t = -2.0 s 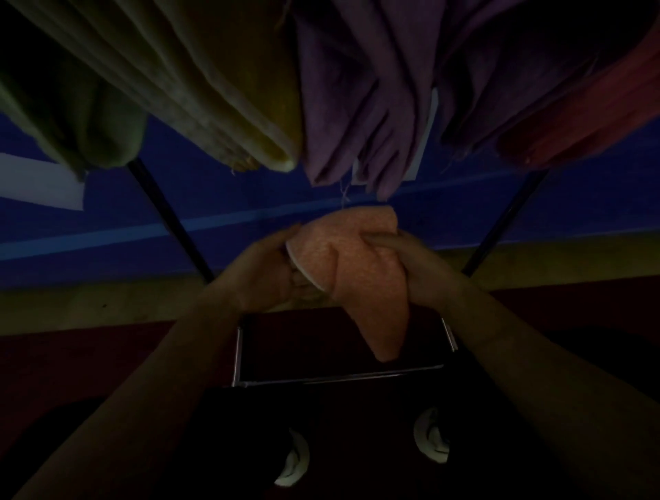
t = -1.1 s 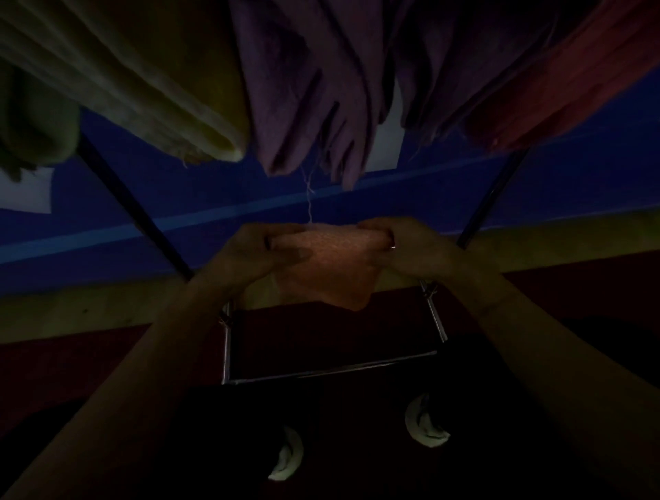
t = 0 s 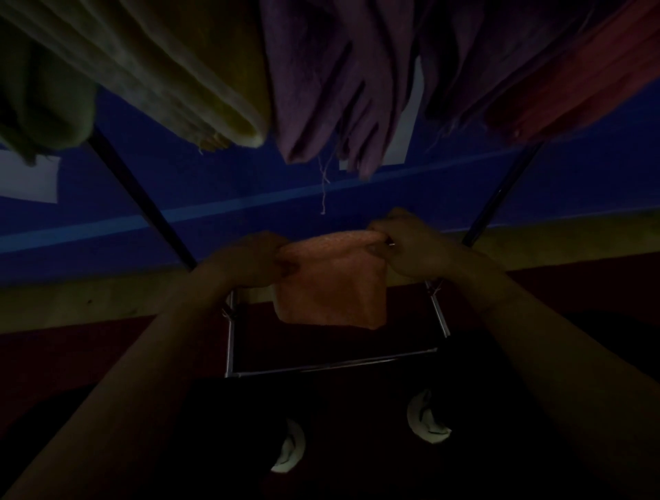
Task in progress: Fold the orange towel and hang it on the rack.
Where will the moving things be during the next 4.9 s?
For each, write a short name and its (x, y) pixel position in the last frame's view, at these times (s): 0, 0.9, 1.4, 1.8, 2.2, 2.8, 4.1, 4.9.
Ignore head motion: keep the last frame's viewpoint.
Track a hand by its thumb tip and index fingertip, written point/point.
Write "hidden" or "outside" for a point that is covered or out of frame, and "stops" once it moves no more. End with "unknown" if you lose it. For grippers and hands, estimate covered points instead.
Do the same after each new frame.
orange towel: (331, 280) (322, 270) (317, 263) (353, 271) (356, 293) (360, 302) (333, 273) (321, 265)
left hand: (299, 266)/(292, 269) (298, 253)/(308, 232) (290, 251)/(294, 216) (320, 260)/(322, 203) (338, 252)/(334, 238) (343, 261)/(344, 254) (318, 226)/(320, 225) (305, 219)/(304, 216)
right hand: (364, 248)/(372, 254) (370, 277)/(358, 261) (376, 260)/(375, 257) (365, 246)/(363, 242) (355, 231)/(350, 249) (358, 242)/(351, 242) (359, 263)/(361, 238) (363, 269)/(361, 277)

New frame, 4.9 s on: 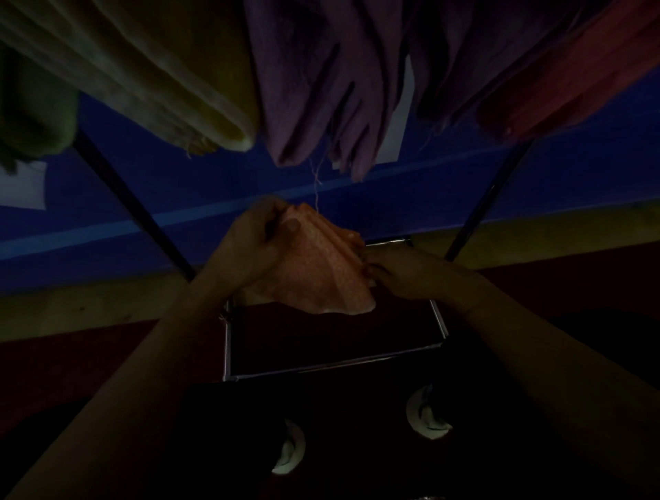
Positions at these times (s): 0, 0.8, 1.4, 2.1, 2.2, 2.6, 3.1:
orange towel: (316, 266) (311, 284) (313, 291) (309, 294) (314, 296) (316, 295) (391, 305)
left hand: (298, 220)/(297, 217) (300, 221)/(305, 222) (296, 226)/(301, 232) (293, 224)/(301, 235) (298, 227)/(307, 239) (303, 224)/(312, 237) (358, 237)/(353, 235)
right hand: (359, 268)/(356, 276) (358, 250)/(357, 270) (357, 260)/(355, 272) (347, 263)/(349, 256) (346, 259)/(345, 242) (348, 254)/(342, 234) (393, 235)/(379, 229)

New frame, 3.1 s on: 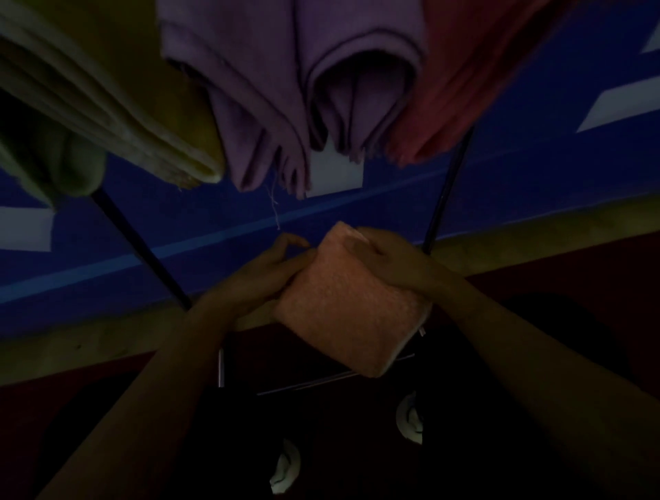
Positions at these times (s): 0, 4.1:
orange towel: (352, 301) (550, 12)
left hand: (318, 246)/(315, 246) outside
right hand: (348, 243)/(339, 241) outside

